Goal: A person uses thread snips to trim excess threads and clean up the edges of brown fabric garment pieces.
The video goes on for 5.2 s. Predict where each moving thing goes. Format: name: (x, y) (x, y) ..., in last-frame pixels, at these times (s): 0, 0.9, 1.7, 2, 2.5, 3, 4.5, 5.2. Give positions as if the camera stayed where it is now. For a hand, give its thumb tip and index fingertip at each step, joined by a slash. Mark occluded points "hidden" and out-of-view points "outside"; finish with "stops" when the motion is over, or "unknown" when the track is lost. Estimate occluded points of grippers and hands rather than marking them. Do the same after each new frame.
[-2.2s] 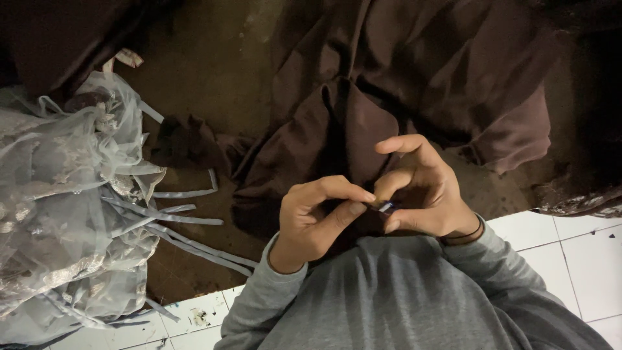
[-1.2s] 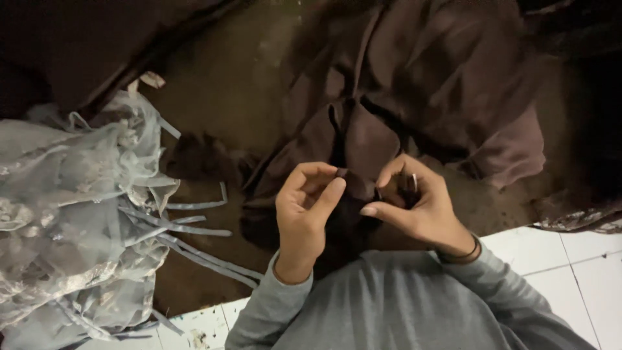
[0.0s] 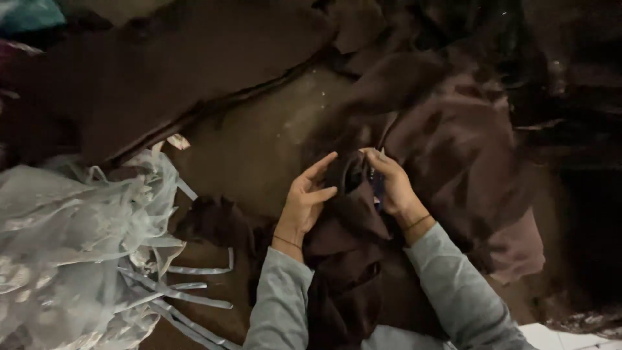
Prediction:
blue-handled thread snips: (378, 180) (392, 192) (398, 168) (492, 102) (488, 120) (482, 145) (408, 142) (420, 255)
brown satin garment with long ties: (398, 194) (404, 199) (406, 195) (377, 211) (375, 209) (420, 210) (388, 196) (368, 204)
left hand: (343, 193)/(335, 153) (356, 211)/(348, 170) (326, 165)/(308, 126) (145, 228)/(134, 232) (108, 217)/(32, 264) (466, 227)/(424, 164) (274, 188)/(283, 178) (252, 163)/(279, 131)
right hand: (369, 150)/(360, 153) (379, 167)/(361, 181) (375, 157)/(373, 145) (467, 102)/(485, 81) (520, 94)/(519, 97) (468, 107)/(456, 130) (375, 140)/(372, 134) (382, 248)/(355, 252)

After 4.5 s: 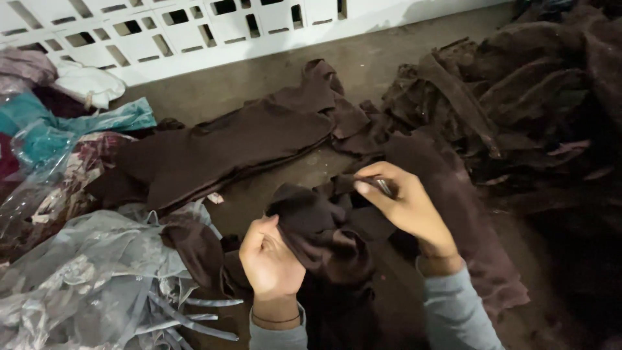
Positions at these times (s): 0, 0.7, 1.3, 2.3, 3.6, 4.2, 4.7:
blue-handled thread snips: (385, 188) (392, 267) (427, 225) (413, 236) (416, 209) (483, 198) (484, 208)
brown satin garment with long ties: (369, 228) (349, 227) (355, 228) (361, 231) (360, 228) (365, 222) (368, 220)
left hand: (276, 217)/(283, 206) (260, 194)/(283, 173) (335, 230)/(348, 218) (353, 245)/(366, 240) (348, 234)/(361, 234) (315, 221)/(316, 215) (288, 224)/(299, 244)
right hand: (358, 185)/(356, 182) (361, 263)/(338, 265) (389, 216)/(382, 184) (372, 254)/(383, 250) (389, 214)/(371, 200) (446, 190)/(455, 194) (465, 207)/(455, 201)

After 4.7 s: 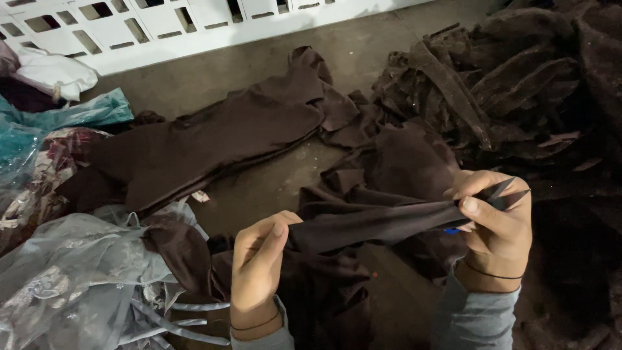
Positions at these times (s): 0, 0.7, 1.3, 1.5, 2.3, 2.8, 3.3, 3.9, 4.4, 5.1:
blue-handled thread snips: (485, 204) (475, 208) (420, 206) (406, 195) (397, 240) (389, 238) (417, 224) (390, 241) (388, 242) (386, 246)
left hand: (280, 225)/(292, 245) (319, 224)/(300, 216) (357, 221)/(370, 221) (348, 219)/(361, 216) (350, 238)/(372, 237) (356, 242)/(377, 240) (354, 240)/(376, 238) (360, 246)/(375, 236) stops
right hand: (465, 204)/(454, 197) (448, 208)/(437, 209) (380, 206)/(384, 219) (386, 200)/(367, 179) (380, 245)/(391, 224) (382, 239)/(395, 241) (412, 224)/(422, 223) (383, 244)/(391, 233) (380, 244)/(392, 247) (380, 248)/(389, 240)

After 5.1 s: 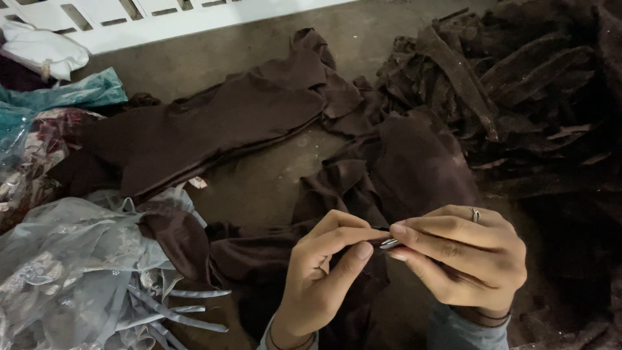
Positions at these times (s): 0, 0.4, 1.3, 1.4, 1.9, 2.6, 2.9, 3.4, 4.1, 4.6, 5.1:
blue-handled thread snips: (397, 243) (394, 242) (540, 195) (544, 194) (525, 200) (437, 212) (440, 222) (435, 238) (436, 208) (422, 202) (395, 235)
left hand: (369, 246)/(385, 234) (367, 247)/(384, 235) (292, 226)/(303, 199) (287, 227)/(289, 214) (256, 221)/(266, 218) (352, 225)/(352, 225) (357, 226)/(359, 189) (355, 225)/(370, 196) (322, 230)/(324, 237) (308, 225)/(314, 237) (318, 231)/(327, 238)
right hand: (389, 245)/(400, 237) (393, 241)/(398, 236) (500, 170)/(497, 175) (512, 163)/(507, 171) (492, 177)/(489, 181) (398, 202)/(398, 215) (395, 212)/(397, 225) (392, 236)/(398, 247) (396, 209)/(392, 209) (410, 207)/(394, 174) (370, 240)/(388, 229)

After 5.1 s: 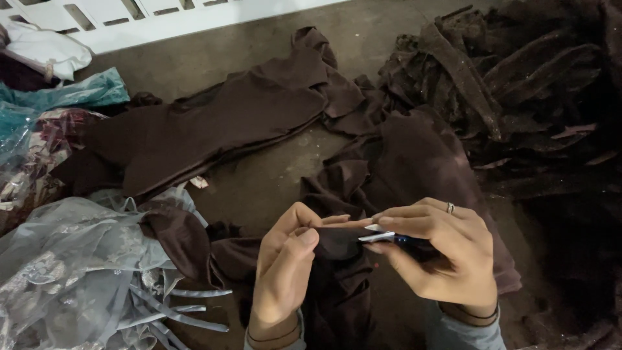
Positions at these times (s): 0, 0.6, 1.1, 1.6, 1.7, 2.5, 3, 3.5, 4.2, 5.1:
blue-handled thread snips: (393, 236) (387, 228) (385, 227) (400, 223) (396, 225) (380, 223) (409, 210) (386, 238) (382, 235) (378, 235)
left hand: (315, 232)/(324, 238) (318, 231)/(327, 238) (319, 231)/(331, 237) (321, 229)/(332, 235) (325, 231)/(335, 235) (332, 235)/(339, 240) (333, 231)/(338, 235) (343, 242)/(349, 241) (343, 244)/(335, 208) (340, 243)/(328, 203)
right hand: (368, 241)/(385, 230) (386, 230)/(395, 234) (390, 231)/(392, 233) (381, 231)/(395, 225) (378, 232)/(391, 226) (382, 230)/(385, 231) (403, 215)/(416, 218) (382, 246)/(391, 239) (391, 242)/(391, 242) (390, 239)/(387, 241)

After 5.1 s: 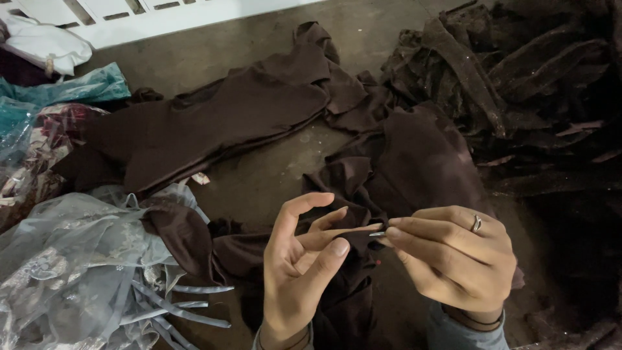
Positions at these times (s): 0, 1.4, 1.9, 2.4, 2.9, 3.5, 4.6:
blue-handled thread snips: (383, 233) (442, 216) (480, 198) (478, 196) (458, 198) (393, 222) (385, 225)
left hand: (345, 242)/(333, 201) (354, 229)/(349, 205) (307, 218)/(299, 252) (317, 228)/(332, 204) (285, 215)/(320, 218) (302, 212)/(324, 213) (313, 217)/(331, 219)
right hand: (395, 238)/(392, 240) (390, 213)/(396, 220) (445, 181)/(450, 182) (444, 178)/(445, 184) (417, 189)/(402, 178) (376, 225)/(383, 193) (399, 224)/(391, 227)

